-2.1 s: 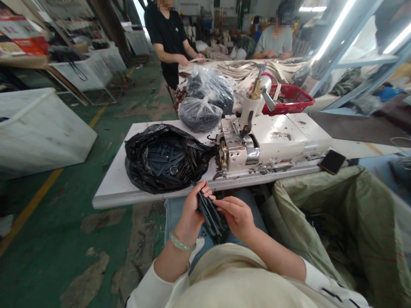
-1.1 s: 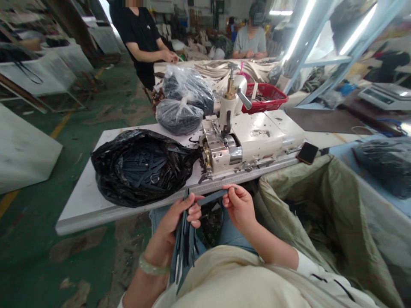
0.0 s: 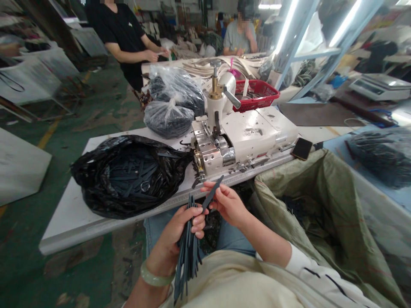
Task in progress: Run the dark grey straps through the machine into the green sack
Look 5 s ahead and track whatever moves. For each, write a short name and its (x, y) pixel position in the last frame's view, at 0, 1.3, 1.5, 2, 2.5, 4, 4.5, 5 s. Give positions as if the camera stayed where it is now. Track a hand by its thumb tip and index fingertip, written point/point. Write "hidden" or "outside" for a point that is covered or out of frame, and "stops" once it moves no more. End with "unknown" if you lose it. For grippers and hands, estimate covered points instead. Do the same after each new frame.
bundle of dark grey straps: (187, 246) (189, 242) (190, 238) (187, 242) (183, 248) (185, 236) (189, 237) (179, 230)
dark grey strap: hidden hidden hidden (206, 231) (210, 203) (225, 145) hidden hidden
left hand: (204, 209)/(206, 212) (209, 207)/(211, 208) (202, 197)/(204, 198) (189, 201)/(189, 201) (198, 205)/(200, 208) (196, 201)/(196, 202) (207, 205)/(207, 206) (175, 196)/(169, 200)
right hand: (215, 191)/(207, 190) (277, 180)/(280, 178) (216, 207)/(210, 198) (212, 203)/(213, 204) (223, 185)/(227, 188) (226, 144)/(227, 153) (299, 178)/(307, 176) (192, 230)/(186, 218)

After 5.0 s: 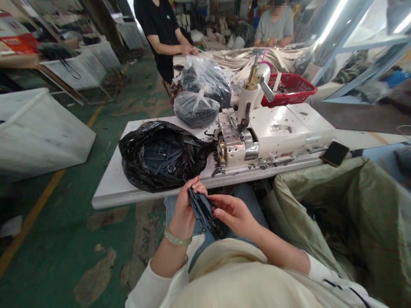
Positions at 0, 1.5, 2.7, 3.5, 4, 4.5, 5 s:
bundle of dark grey straps: (202, 208) (208, 219) (200, 212) (202, 211) (205, 197) (189, 186) (191, 181)
dark grey strap: hidden (222, 183) (245, 150) (308, 162) hidden hidden hidden
left hand: (199, 179)/(193, 181) (215, 185)/(210, 191) (207, 180)/(206, 183) (208, 178)/(207, 181) (197, 170)/(195, 173) unknown
right hand: (214, 210)/(209, 198) (232, 180)/(228, 178) (244, 150)/(242, 160) (306, 165)/(301, 170) (206, 227)/(207, 191) (197, 204)/(185, 196) (202, 226)/(200, 198)

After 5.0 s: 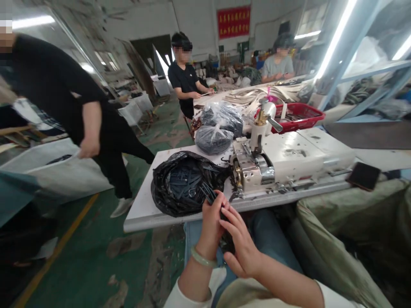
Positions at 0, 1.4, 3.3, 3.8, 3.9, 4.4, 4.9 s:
bundle of dark grey straps: (215, 204) (233, 230) (223, 224) (243, 245) (238, 242) (235, 234) (234, 231)
dark grey strap: hidden (254, 203) (316, 175) hidden hidden hidden hidden
dark grey strap: hidden hidden hidden hidden hidden (256, 199) (257, 209)
left hand: (224, 194)/(221, 196) (248, 216)/(241, 218) (236, 209)/(233, 209) (263, 233)/(263, 232) (257, 232)/(256, 231) (245, 208)/(248, 215) (246, 210)/(240, 210)
right hand: (227, 250)/(224, 221) (255, 202)/(251, 198) (314, 179)/(304, 185) (245, 202)/(241, 212) (242, 201)/(239, 209) (267, 188)/(263, 189) (284, 197)/(273, 206)

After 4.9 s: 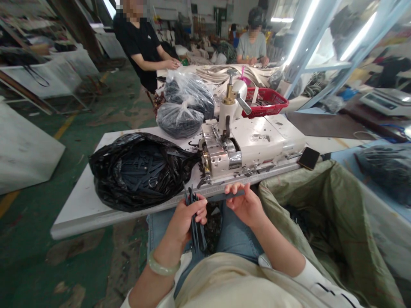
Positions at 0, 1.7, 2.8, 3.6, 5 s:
bundle of dark grey straps: (195, 224) (188, 217) (197, 238) (210, 226) (211, 232)
left hand: (208, 200)/(203, 200) (201, 195)/(196, 196) (216, 206)/(222, 213) (228, 209)/(219, 209) (230, 217)/(227, 216)
right hand: (247, 184)/(236, 193) (290, 168)/(280, 173) (227, 182)/(229, 185) (230, 188)/(225, 192) (233, 198)/(228, 187)

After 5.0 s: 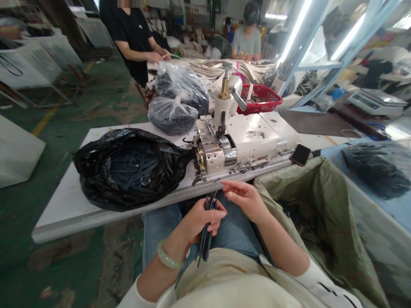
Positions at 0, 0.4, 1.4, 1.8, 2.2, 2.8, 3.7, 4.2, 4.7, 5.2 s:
bundle of dark grey straps: (207, 229) (189, 237) (199, 219) (195, 217) (194, 217) (202, 233) (195, 230) (198, 228) (200, 221) (197, 221)
dark grey strap: hidden (208, 190) (217, 186) (222, 148) (282, 162) hidden hidden hidden hidden hidden
dark grey strap: hidden hidden hidden hidden hidden hidden (219, 191) (218, 188) (223, 152) (251, 151)
left hand: (226, 213)/(224, 212) (210, 214)/(208, 214) (214, 200)/(207, 202) (208, 196)/(200, 200) (208, 196)/(202, 199) (221, 213)/(218, 215) (212, 202)/(207, 206) (215, 201)/(212, 206) (216, 197)/(215, 201) (213, 196)/(211, 200)
right hand: (229, 194)/(224, 184) (220, 179)/(222, 181) (222, 179)/(216, 183) (221, 147)/(223, 155) (282, 167)/(274, 171) (204, 194)/(198, 202) (224, 182)/(219, 181) (224, 178)/(217, 179) (222, 151)/(223, 160) (254, 150)/(248, 157)

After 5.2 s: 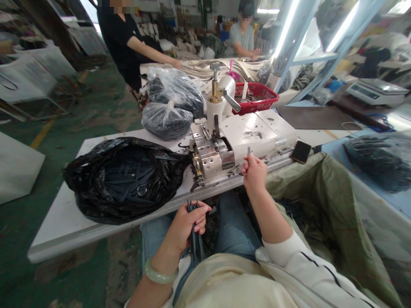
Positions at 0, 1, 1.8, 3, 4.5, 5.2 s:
bundle of dark grey straps: (195, 234) (195, 251) (193, 236) (182, 230) (200, 227) (192, 219)
dark grey strap: hidden (209, 207) (210, 224) (251, 161) hidden hidden
left hand: (210, 206)/(209, 210) (218, 227)/(213, 226) (207, 205)/(199, 210) (192, 200)/(186, 207) (212, 215)/(210, 216) (211, 219)/(207, 222)
right hand: (251, 152)/(246, 160) (216, 192)/(218, 197) (210, 208)/(205, 222) (254, 153)/(248, 159) (198, 210)/(208, 212) (219, 198)/(209, 192)

